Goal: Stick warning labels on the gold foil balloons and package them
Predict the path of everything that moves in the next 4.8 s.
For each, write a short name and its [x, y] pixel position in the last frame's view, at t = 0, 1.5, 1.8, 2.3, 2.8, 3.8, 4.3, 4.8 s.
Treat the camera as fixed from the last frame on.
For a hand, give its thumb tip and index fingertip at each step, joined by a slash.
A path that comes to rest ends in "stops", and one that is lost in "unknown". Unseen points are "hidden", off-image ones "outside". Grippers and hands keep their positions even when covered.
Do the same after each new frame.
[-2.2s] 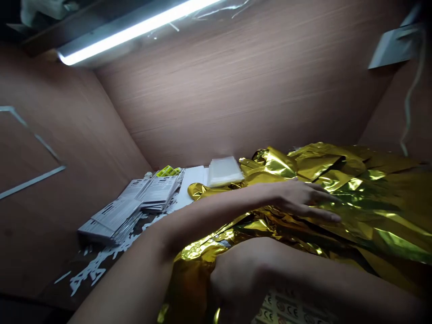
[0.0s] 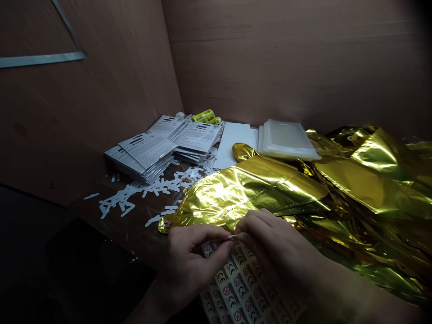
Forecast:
sheet of warning labels: [244, 288] [247, 297] [247, 295] [247, 306] [235, 300] [230, 298] [230, 300] [257, 298]
gold foil balloon: [246, 191] [246, 191] [246, 191] [246, 191] [246, 191] [255, 196] stops
small warning sticker: hidden hidden hidden [233, 237] [174, 231] [173, 216] [177, 221] hidden
left hand: [230, 242]/[232, 240] [232, 244]/[232, 243] [233, 243]/[236, 234] [233, 243]/[240, 239] [172, 243]/[180, 232] [176, 226]/[176, 217] [180, 227]/[172, 216] [183, 313]/[208, 283]
right hand: [243, 236]/[241, 245] [242, 239]/[237, 242] [241, 237]/[238, 245] [236, 235]/[245, 249] [243, 246]/[251, 257] [240, 246]/[249, 261] [243, 247]/[247, 261] [253, 251]/[251, 258]

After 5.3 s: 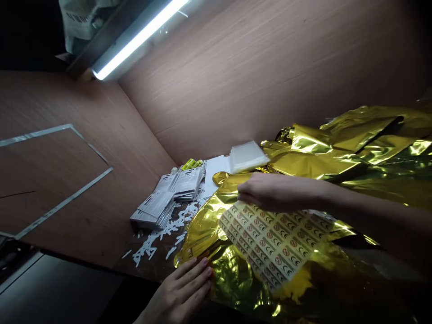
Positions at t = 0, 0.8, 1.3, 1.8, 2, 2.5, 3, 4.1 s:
sheet of warning labels: [273, 239] [374, 262] [253, 308] [270, 305] [277, 304] [297, 301] [225, 285] [211, 279]
gold foil balloon: [219, 216] [236, 208] [239, 212] [327, 86] [325, 143] hidden hidden hidden
left hand: [207, 301]/[215, 285] [216, 233]/[216, 229] [216, 211]/[222, 206] [246, 62]/[242, 72] [328, 144]/[323, 149] [284, 187]/[281, 164] [212, 268]/[213, 283] [207, 257]/[207, 255]
right hand: [239, 200]/[256, 206] [272, 191]/[300, 200] [267, 300]/[276, 300] unknown

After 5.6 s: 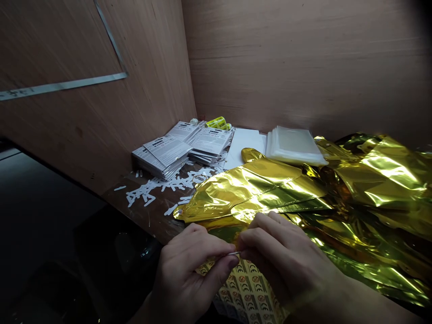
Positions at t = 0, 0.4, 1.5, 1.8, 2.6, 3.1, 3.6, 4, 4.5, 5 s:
sheet of warning labels: [244, 293] [244, 293] [244, 284] [246, 293] [245, 309] [238, 305] [227, 293] [220, 279] stops
gold foil balloon: [257, 191] [257, 191] [257, 191] [257, 191] [257, 191] [257, 191] [258, 194] [248, 193] stops
small warning sticker: hidden hidden hidden hidden hidden [230, 266] [185, 217] [187, 211] [189, 212] [190, 213]
left hand: [232, 257]/[237, 258] [233, 254]/[238, 257] [227, 249]/[238, 244] [230, 252]/[240, 247] [235, 261]/[244, 259] [224, 269]/[235, 270] [188, 216]/[186, 200] [189, 214]/[184, 201] stops
right hand: [252, 249]/[245, 257] [251, 249]/[241, 255] [248, 246]/[241, 253] [254, 248]/[246, 261] [254, 257]/[254, 276] [242, 258]/[244, 269] [239, 256]/[242, 267] [237, 260]/[244, 269] unknown

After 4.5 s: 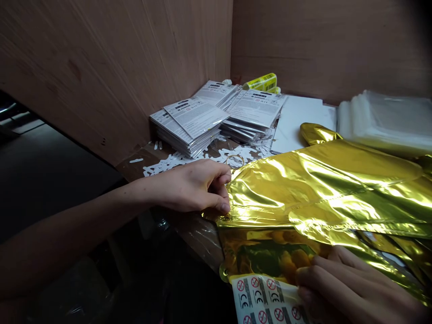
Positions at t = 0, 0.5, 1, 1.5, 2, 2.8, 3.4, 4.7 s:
sheet of warning labels: [269, 309] [268, 309] outside outside outside hidden outside hidden
gold foil balloon: [321, 189] [324, 189] [336, 192] [344, 197] [335, 201] [385, 214] outside outside
left hand: [227, 209]/[218, 187] [229, 211]/[218, 191] [234, 211]/[210, 192] [237, 265]/[259, 239] [241, 297]/[276, 298] outside/[389, 254] unknown

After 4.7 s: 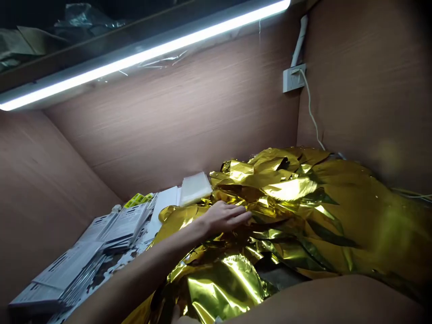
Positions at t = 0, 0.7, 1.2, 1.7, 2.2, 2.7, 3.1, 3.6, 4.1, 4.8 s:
gold foil balloon: [283, 212] [252, 205] hidden hidden hidden hidden hidden hidden hidden hidden
left hand: [245, 218]/[249, 217] [220, 223]/[215, 206] outside outside/[115, 311] outside outside/[116, 322] outside/[118, 317] outside/[127, 321] outside outside

